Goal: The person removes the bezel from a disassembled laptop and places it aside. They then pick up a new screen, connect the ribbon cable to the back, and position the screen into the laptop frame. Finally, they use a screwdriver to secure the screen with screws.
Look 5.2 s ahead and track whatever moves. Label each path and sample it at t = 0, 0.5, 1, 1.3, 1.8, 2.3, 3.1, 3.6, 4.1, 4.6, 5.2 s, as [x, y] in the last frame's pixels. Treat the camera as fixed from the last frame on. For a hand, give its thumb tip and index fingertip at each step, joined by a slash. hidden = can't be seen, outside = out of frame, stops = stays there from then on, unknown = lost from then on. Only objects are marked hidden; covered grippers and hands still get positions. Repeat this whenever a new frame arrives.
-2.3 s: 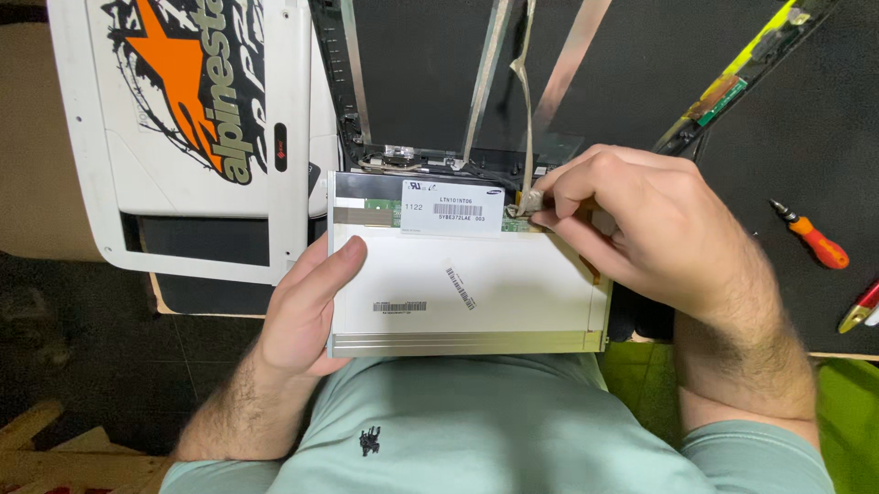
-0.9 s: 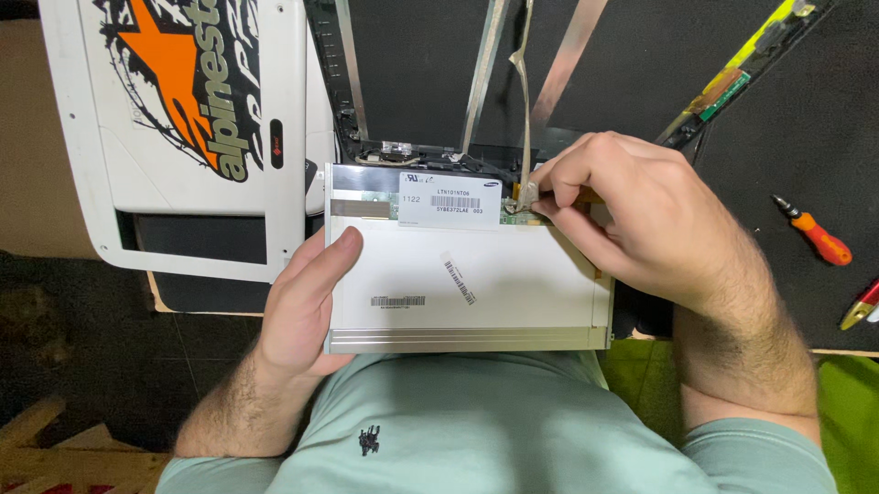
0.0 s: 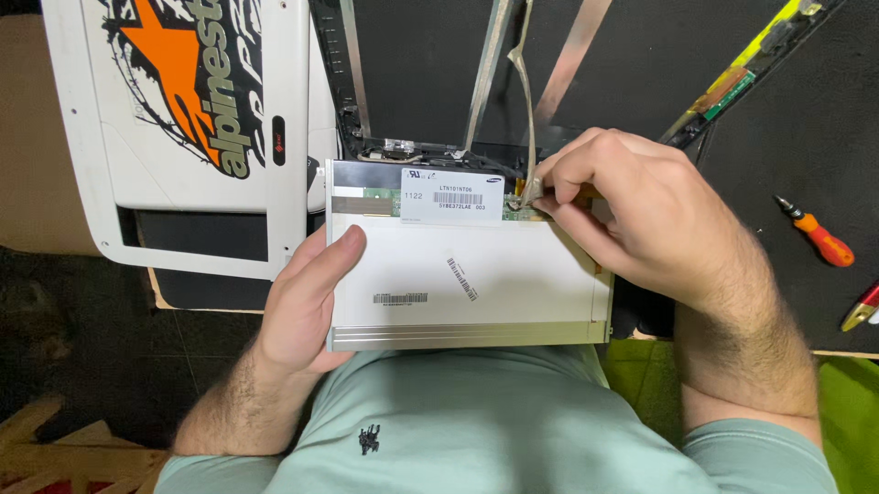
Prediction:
right hand: [546, 193]/[568, 196] [550, 193]/[575, 205] [550, 189]/[578, 199] [547, 194]/[582, 199] [545, 196]/[568, 202] [543, 191]/[581, 191] [543, 191]/[580, 191] [551, 195]/[573, 194] [556, 189]/[574, 191] [557, 185]/[574, 186] [571, 208]/[600, 180]

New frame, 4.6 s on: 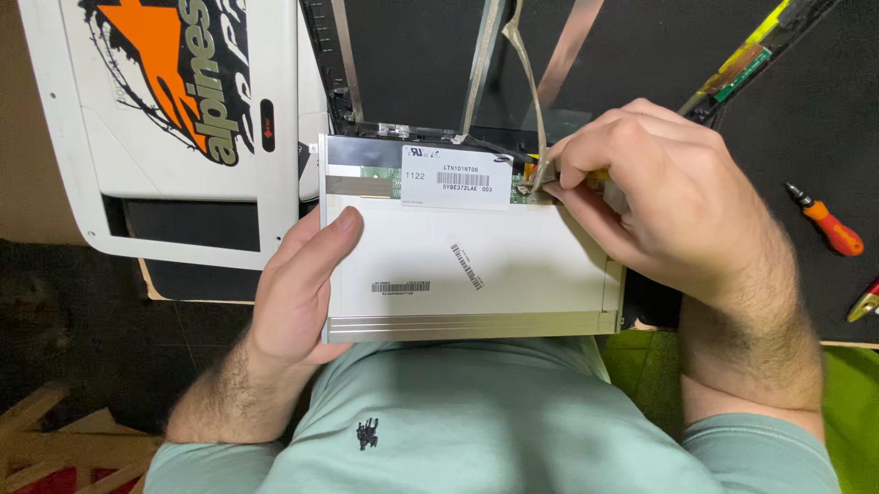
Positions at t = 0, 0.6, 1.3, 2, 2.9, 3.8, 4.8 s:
laptop LCD screen panel: [472, 242] [475, 241] [483, 252] [477, 264] [481, 279] [494, 277] [536, 140]
grey display ribbon cable: [534, 93] [520, 86] [486, 62] [486, 67] [491, 45] [494, 42] outside
left hand: [351, 216]/[390, 185] [347, 213]/[396, 184] [305, 204]/[387, 192] [370, 263]/[387, 253] [369, 266]/[382, 255] [376, 262]/[388, 257] [376, 151]/[324, 98]
right hand: [557, 173]/[575, 174] [572, 197]/[602, 168] [631, 239]/[618, 237] [591, 219]/[578, 189] [585, 207]/[569, 183] [594, 212]/[551, 171] [663, 146]/[701, 147]

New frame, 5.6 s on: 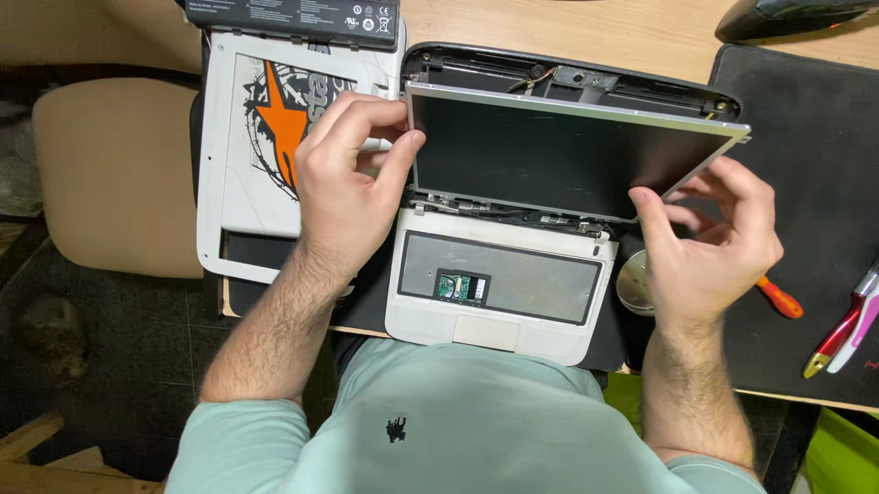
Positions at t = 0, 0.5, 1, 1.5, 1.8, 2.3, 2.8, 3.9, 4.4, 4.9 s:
left hand: [413, 130]/[407, 128] [413, 131]/[407, 126] [415, 123]/[405, 103] [416, 127]/[394, 89] [416, 169]/[401, 139] [413, 168]/[404, 130] [409, 160]/[407, 128] [409, 161]/[413, 130] [409, 162]/[409, 131] [407, 166]/[396, 126]
right hand: [644, 180]/[709, 166] [639, 178]/[695, 165] [639, 172]/[703, 148] [636, 179]/[689, 151] [636, 178]/[690, 151] [654, 180]/[687, 167] [656, 177]/[686, 164] [649, 188]/[686, 171] [652, 184]/[692, 154] [651, 191]/[724, 147]

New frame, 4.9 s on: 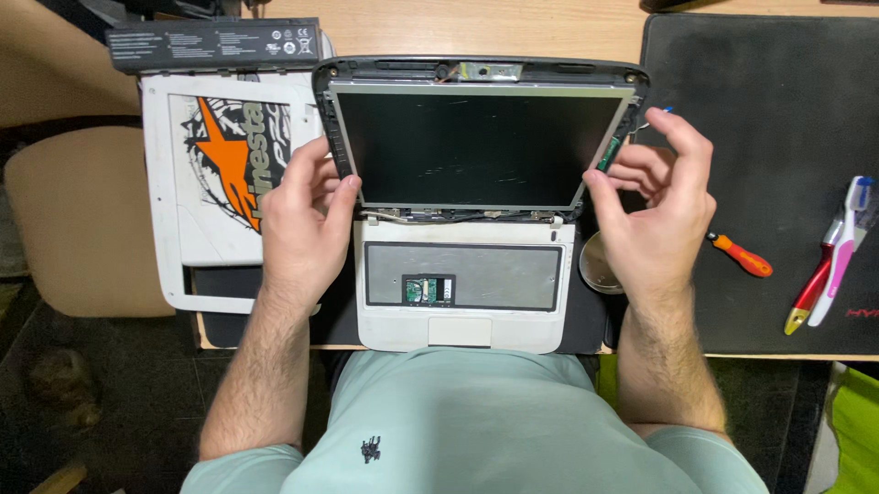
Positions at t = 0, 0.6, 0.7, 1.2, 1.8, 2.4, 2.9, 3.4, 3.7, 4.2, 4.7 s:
laptop LCD screen panel: [475, 147] [474, 145] [477, 147] [475, 144] [466, 146] [460, 274] [463, 299] [469, 290] stops
white netbook with black lid frame: [466, 220] [467, 222] [468, 222] [470, 220] [468, 241] [461, 376] [465, 382] [472, 371] stops
left hand: [352, 181]/[333, 143] [352, 187]/[344, 149] [354, 181]/[347, 147] [360, 181]/[357, 150] [344, 184]/[346, 150] [352, 300]/[362, 276] [368, 325]/[373, 301] [379, 309]/[358, 261] [419, 339]/[409, 288] [387, 338]/[397, 259] [382, 338]/[397, 261]
right hand: [592, 172]/[650, 120] [569, 280]/[571, 268] [549, 344]/[537, 339] [535, 354]/[530, 337] [556, 385]/[566, 370] outside outside outside/[594, 466] [588, 411]/[563, 385] [554, 339]/[573, 306] [550, 341]/[567, 305]

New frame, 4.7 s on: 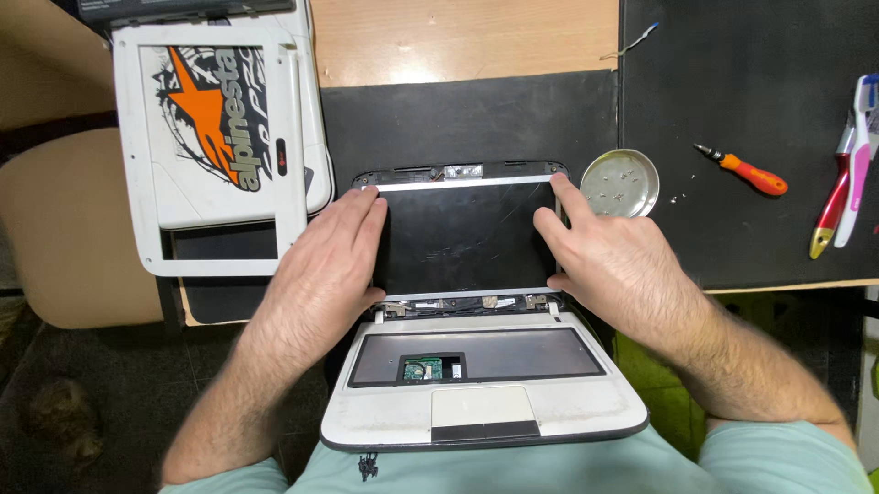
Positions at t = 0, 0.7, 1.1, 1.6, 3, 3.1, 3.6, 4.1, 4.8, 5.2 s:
orange-handled screwdriver: [744, 172] [747, 163] [775, 174] [782, 173] [438, 156] [439, 156] [442, 159] [440, 162] [435, 149] [385, 151]
left hand: [375, 295]/[382, 200] [410, 283]/[407, 252] [380, 265]/[387, 252] [396, 258]/[397, 244] [409, 220]/[398, 202] [406, 219]/[396, 206] [399, 214]/[398, 214] [394, 215]/[397, 215] [391, 236]/[383, 227] [376, 235]/[382, 222]
right hand: [554, 286]/[568, 237] [743, 166]/[745, 157] [765, 168]/[814, 163] [797, 163]/[810, 161] [437, 142]/[433, 117] [440, 141]/[436, 117] [440, 151]/[438, 124] [438, 157]/[440, 130] [432, 139]/[440, 126] [377, 159]/[381, 132]

